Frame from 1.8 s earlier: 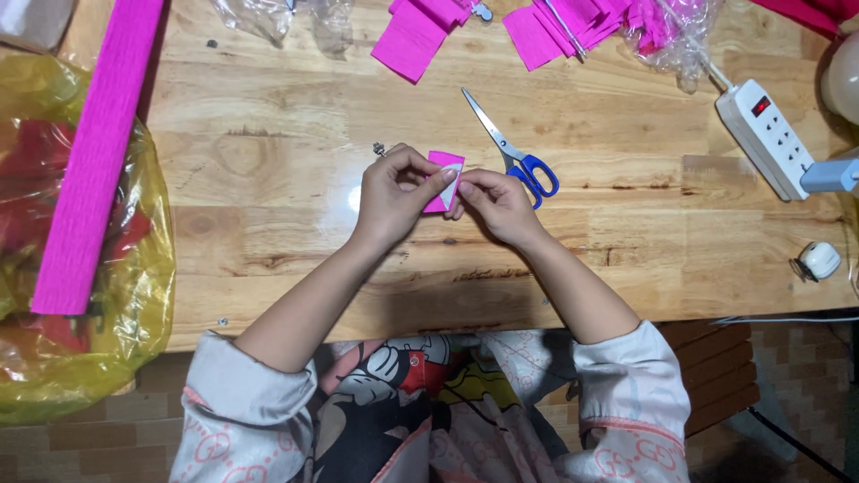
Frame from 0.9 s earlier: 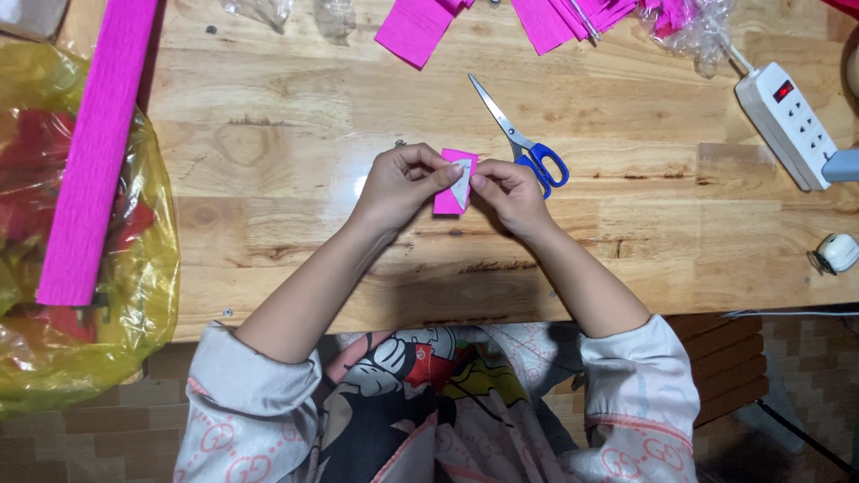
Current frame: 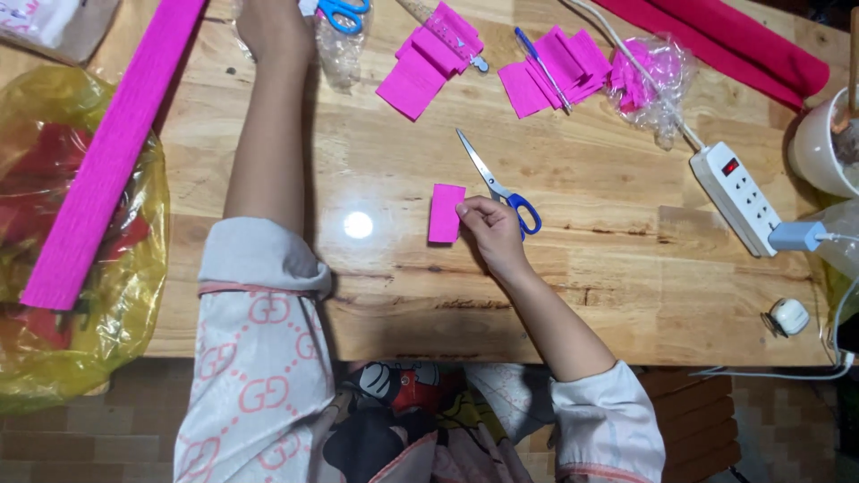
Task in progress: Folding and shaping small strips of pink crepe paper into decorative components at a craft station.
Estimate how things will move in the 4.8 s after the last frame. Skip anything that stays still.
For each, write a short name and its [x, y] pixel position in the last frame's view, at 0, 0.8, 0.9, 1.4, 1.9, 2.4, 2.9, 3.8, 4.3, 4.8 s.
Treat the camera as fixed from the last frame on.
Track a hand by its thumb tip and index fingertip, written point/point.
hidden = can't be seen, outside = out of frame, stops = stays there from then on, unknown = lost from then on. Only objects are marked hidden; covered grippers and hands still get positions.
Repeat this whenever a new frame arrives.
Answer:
white half-petal paper template: hidden [442, 217] [451, 217] [451, 224] [447, 220] [443, 219] [438, 222] [440, 219] [395, 173] [335, 119]
left hand: [321, 21]/[303, 12] [439, 205]/[441, 199] [442, 209]/[445, 203] [447, 226]/[447, 211] [442, 217]/[439, 202] [441, 218]/[437, 203] [433, 221]/[429, 210] [432, 217]/[430, 206] [391, 170]/[387, 159] [285, 106]/[269, 95]

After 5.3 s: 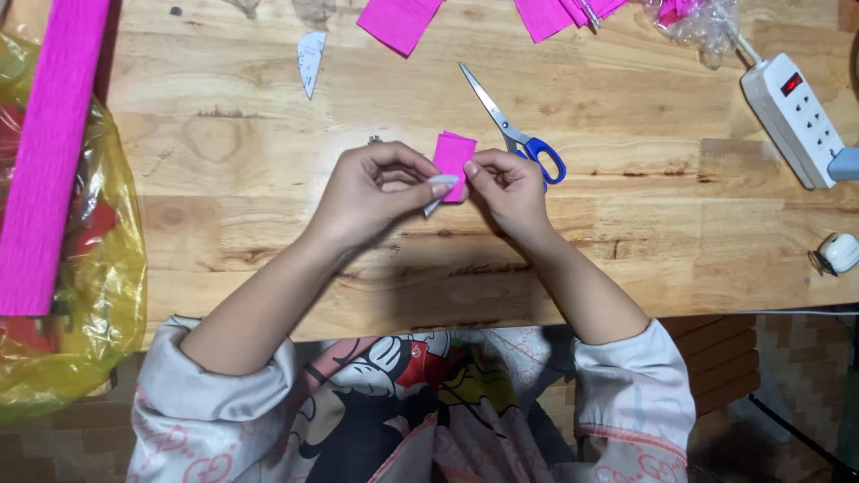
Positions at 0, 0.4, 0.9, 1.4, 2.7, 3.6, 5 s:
folded pink crepe paper piece: [452, 166] [440, 173] [438, 177] stops
left hand: [439, 190]/[435, 169] [453, 183]/[449, 174] [447, 170]/[441, 168] [445, 168]/[437, 167] [443, 180]/[438, 162] stops
right hand: [467, 164]/[457, 165] [450, 180]/[439, 181] [450, 182]/[439, 192] [446, 186]/[436, 187] [453, 177]/[442, 177] [455, 178]/[443, 179] [455, 178]/[444, 184]

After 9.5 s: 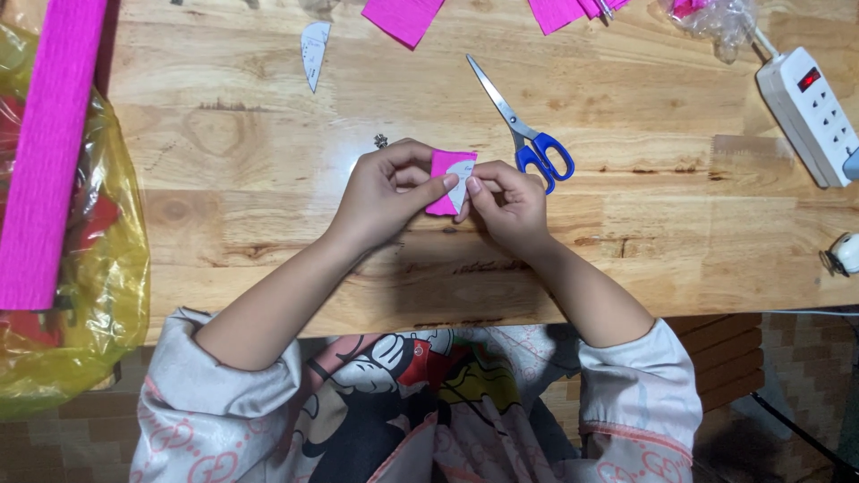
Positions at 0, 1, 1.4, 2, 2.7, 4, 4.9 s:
right hand: [467, 178]/[454, 181] [465, 178]/[452, 180] [475, 172]/[464, 170] [471, 170]/[460, 169] [465, 195]/[450, 163] [456, 199]/[444, 173] [454, 198]/[444, 165]

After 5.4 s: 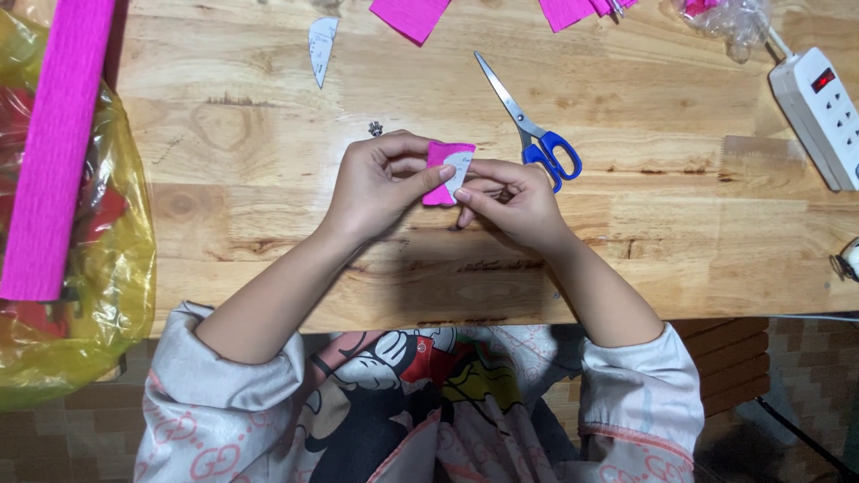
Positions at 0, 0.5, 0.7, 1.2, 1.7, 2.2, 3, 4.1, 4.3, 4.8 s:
folded pink crepe paper piece: [446, 173] [445, 173] [445, 173] [445, 174] [446, 174] [446, 175] [453, 199] [470, 180] [469, 189] [462, 216]
white half-petal paper template: [458, 173] [456, 173] [457, 173] [457, 174] [458, 174] [458, 174] [458, 207] [469, 194] [467, 204] [456, 231]
left hand: [452, 173]/[449, 149] [452, 173]/[449, 148] [451, 173]/[449, 149] [453, 174]/[450, 149] [453, 172]/[450, 151] [453, 171]/[450, 151] [454, 206]/[461, 159] [465, 183]/[469, 212] [467, 193]/[465, 223] [459, 216]/[427, 241]
right hand: [460, 194]/[451, 160] [461, 193]/[450, 160] [462, 194]/[451, 161] [464, 194]/[452, 160] [462, 193]/[450, 162] [461, 194]/[448, 162] [463, 204]/[461, 193] [476, 196]/[492, 194] [469, 212]/[490, 201] [461, 230]/[473, 216]

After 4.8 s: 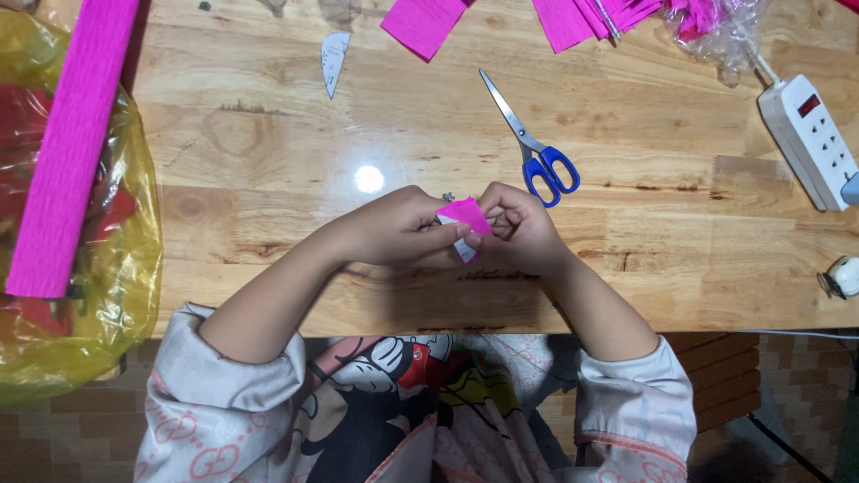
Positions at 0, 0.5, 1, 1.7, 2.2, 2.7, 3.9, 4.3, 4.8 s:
folded pink crepe paper piece: [466, 224] [474, 219] [475, 218] [474, 215] [474, 214] [474, 215] [473, 215] [468, 201] [462, 185]
white half-petal paper template: [459, 239] [466, 231] [466, 229] [466, 226] [466, 225] [466, 226] [465, 223] [464, 215] [459, 201]
left hand: [464, 223]/[432, 247] [460, 202]/[449, 233] [459, 203]/[454, 222] [459, 203]/[451, 221] [457, 200]/[450, 221] [457, 200]/[453, 220] [472, 219]/[452, 239] [471, 202]/[468, 238] [472, 191]/[472, 231]
right hand: [464, 238]/[475, 225] [472, 230]/[486, 216] [473, 229]/[487, 215] [467, 226]/[482, 212] [470, 227]/[483, 212] [471, 226]/[484, 212] [475, 226]/[488, 215] [475, 216]/[476, 198] [474, 209]/[473, 198]

